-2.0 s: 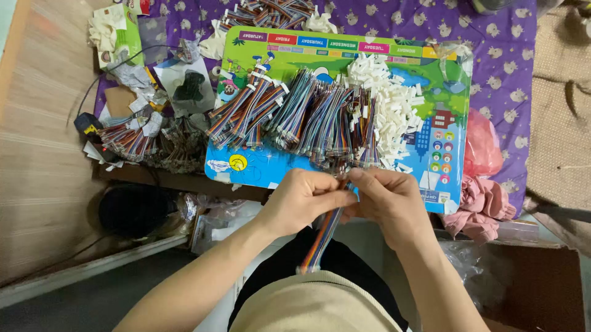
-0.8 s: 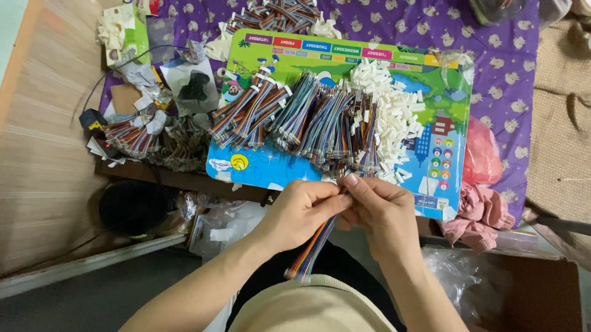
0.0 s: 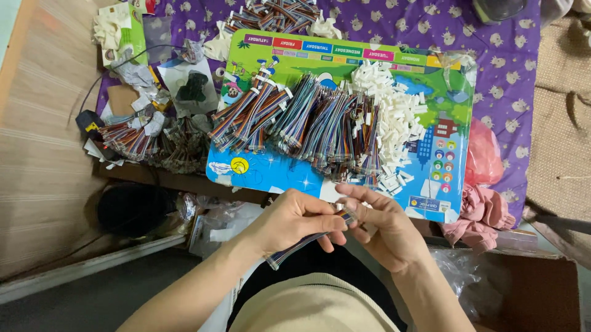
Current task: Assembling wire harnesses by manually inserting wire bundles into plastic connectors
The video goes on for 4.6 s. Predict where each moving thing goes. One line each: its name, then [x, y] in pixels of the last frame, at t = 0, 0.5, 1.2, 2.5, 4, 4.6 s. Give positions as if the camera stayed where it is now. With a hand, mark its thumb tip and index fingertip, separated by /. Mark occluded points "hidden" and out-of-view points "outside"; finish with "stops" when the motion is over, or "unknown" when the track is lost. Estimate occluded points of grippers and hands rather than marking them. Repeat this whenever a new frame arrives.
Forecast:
multicolored ribbon wire bundle: [309, 238] [301, 235] [280, 242] [289, 233] [310, 210] [256, 117]
small white plastic connector: hidden [345, 209] [346, 222] [343, 225] [328, 207] [262, 81]
left hand: [347, 224]/[344, 234] [337, 223]/[336, 235] [326, 240]/[325, 249] [331, 238]/[323, 243] [316, 215]/[298, 221] [305, 167]/[300, 154]
right hand: [345, 206]/[338, 190] [347, 224]/[339, 208] [349, 232]/[345, 224] [349, 233]/[346, 228] [329, 214]/[334, 216] [355, 189]/[348, 189]

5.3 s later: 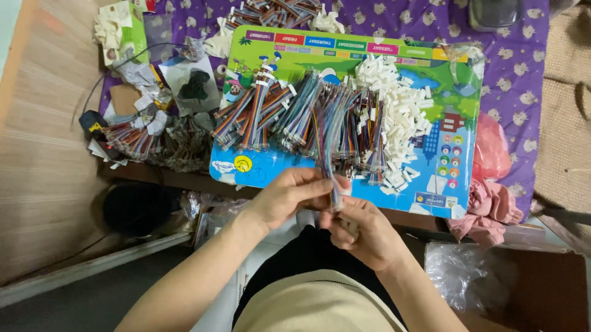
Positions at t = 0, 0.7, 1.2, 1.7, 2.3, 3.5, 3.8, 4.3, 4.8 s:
multicolored ribbon wire bundle: [330, 166] [347, 159] [357, 162] [335, 168] [327, 236] [314, 212] [307, 222] [302, 234] [304, 237]
small white plastic connector: hidden hidden hidden hidden hidden hidden hidden [356, 191] [343, 208]
handful of white plastic connectors: [347, 224] hidden hidden hidden hidden [367, 210] [368, 205] [371, 210] [361, 222]
left hand: [337, 184]/[342, 194] [355, 203]/[360, 208] [363, 206]/[369, 212] [348, 178]/[357, 187] [366, 208]/[361, 214] [339, 192]/[343, 200] [338, 208]/[339, 218] [340, 222]/[340, 227] [339, 224]/[346, 230]
right hand: [337, 195]/[327, 209] [346, 208]/[345, 242] [353, 209]/[363, 240] [340, 223]/[346, 244] [363, 180]/[350, 189] [370, 197]/[357, 179] [369, 201]/[357, 181] [360, 198]/[355, 182] [348, 227]/[339, 212]

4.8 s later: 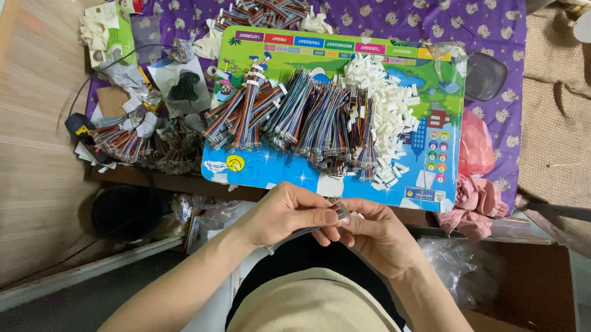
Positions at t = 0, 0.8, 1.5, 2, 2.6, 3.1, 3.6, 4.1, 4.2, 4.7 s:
multicolored ribbon wire bundle: [300, 231] [297, 234] [310, 237] [306, 243] [298, 234] [303, 222] [311, 225] [306, 215] [306, 218] [318, 209]
small white plastic connector: [338, 203] [356, 217] [369, 228] [365, 234] [358, 226] [357, 212] [355, 218] [363, 208] [365, 208] [359, 204]
handful of white plastic connectors: [356, 217] hidden hidden hidden hidden [381, 221] [379, 226] [384, 218] stops
left hand: [335, 217]/[341, 223] [341, 234]/[333, 244] [350, 239]/[336, 248] [346, 242]/[333, 250] [340, 233]/[326, 240] [341, 223]/[329, 234] [330, 223]/[319, 242] [341, 205]/[335, 226] [335, 207]/[330, 230] [338, 212]/[322, 228]
right hand: [343, 221]/[335, 207] [358, 225]/[353, 216] [366, 231]/[359, 222] [362, 234]/[355, 226] [354, 228]/[350, 225] [350, 217]/[351, 217] [344, 225]/[345, 228] [350, 219]/[351, 219] [354, 220]/[354, 221] [347, 215]/[350, 217]

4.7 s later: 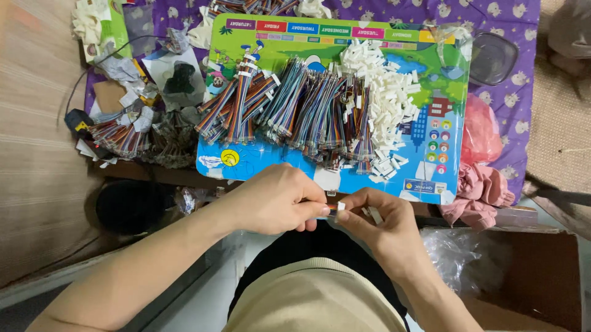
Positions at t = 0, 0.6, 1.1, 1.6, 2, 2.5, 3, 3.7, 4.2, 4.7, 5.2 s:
multicolored ribbon wire bundle: [300, 212] [306, 202] [281, 183] [247, 113] stops
multicolored ribbon wire bundle: hidden hidden hidden hidden hidden [339, 139] [327, 148] [318, 224] [314, 218] [306, 199] [298, 223]
small white plastic connector: [341, 207] [338, 198] [319, 177] [274, 81] stops
handful of white plastic connectors: [373, 215] [369, 207] [363, 209] [358, 210] [351, 205] hidden hidden hidden hidden [358, 199] hidden
left hand: [327, 210]/[311, 227] [318, 203]/[311, 214] [311, 180]/[309, 197] [299, 150]/[290, 138] [298, 131]/[291, 134] [327, 171]/[332, 158] [340, 161]/[343, 172] [347, 198]/[347, 198] [350, 200]/[350, 203] [330, 185]/[335, 190] [333, 219]/[333, 231]
right hand: [338, 212]/[342, 214] [338, 204]/[339, 201] [329, 184]/[328, 185] [348, 177]/[339, 181] [338, 176]/[328, 180] [338, 156]/[335, 171] [329, 206]/[332, 214] [358, 167]/[348, 198] [341, 178]/[339, 183] [354, 200]/[344, 173] [347, 210]/[344, 200]

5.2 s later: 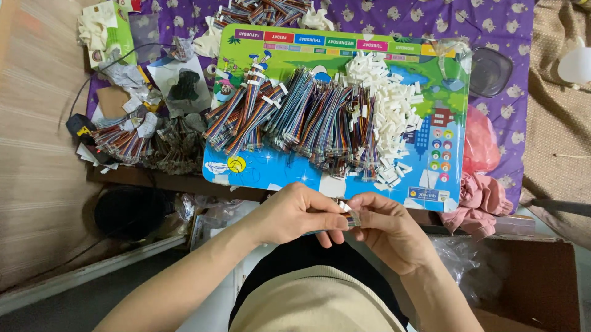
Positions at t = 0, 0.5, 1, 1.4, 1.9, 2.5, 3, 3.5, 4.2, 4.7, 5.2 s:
multicolored ribbon wire bundle: [309, 228] [299, 232] [281, 238] [275, 242] [276, 244] [295, 242] [298, 239] [311, 227] [307, 232] [291, 232] [286, 234]
small white plastic connector: [344, 207] [345, 212] [344, 227] [340, 233] [344, 234] [357, 230] [360, 228] [363, 213] [353, 217] [353, 222] [351, 228]
left hand: [346, 224]/[345, 235] [342, 227]/[343, 236] [329, 235]/[324, 245] [326, 243]/[316, 251] [330, 244]/[319, 252] [345, 242]/[331, 249] [347, 235]/[338, 245] [349, 219]/[343, 234] [346, 227]/[347, 239] [339, 233]/[328, 244] [335, 235]/[324, 243]
right hand: [356, 215]/[353, 205] [350, 220]/[341, 213] [352, 229]/[340, 218] [349, 236]/[337, 221] [351, 236]/[339, 221] [361, 233]/[349, 222] [366, 227]/[355, 210] [368, 214]/[350, 211] [353, 227]/[342, 216] [359, 227]/[349, 216] [358, 236]/[349, 224]

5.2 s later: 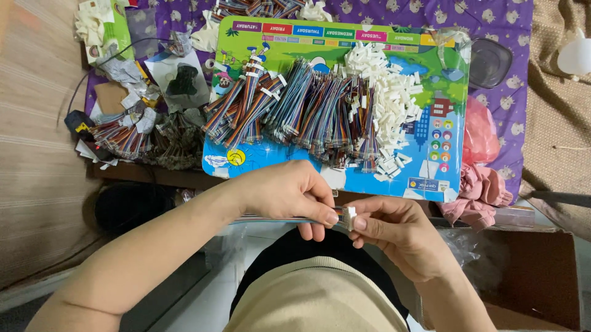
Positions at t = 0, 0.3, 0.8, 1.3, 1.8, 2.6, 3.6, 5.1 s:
multicolored ribbon wire bundle: [286, 219] [293, 222] [313, 219] [325, 205] [323, 194] [253, 110] stops
multicolored ribbon wire bundle: hidden hidden hidden hidden hidden hidden [330, 129] [320, 209]
small white plastic connector: [351, 214] [352, 214] [358, 212] [361, 199] [350, 189] [280, 81] stops
left hand: [336, 222]/[325, 230] [336, 224]/[322, 230] [344, 221]/[335, 232] [342, 206]/[328, 224] [333, 197]/[316, 206] [302, 137]/[296, 136] [340, 148]/[349, 150] [348, 179]/[346, 178]
right hand: [359, 223]/[349, 212] [354, 223]/[349, 219] [350, 219]/[351, 220] [355, 210]/[353, 206] [347, 200]/[345, 198] [357, 168]/[348, 169] [334, 176]/[335, 190] [356, 133]/[354, 180]

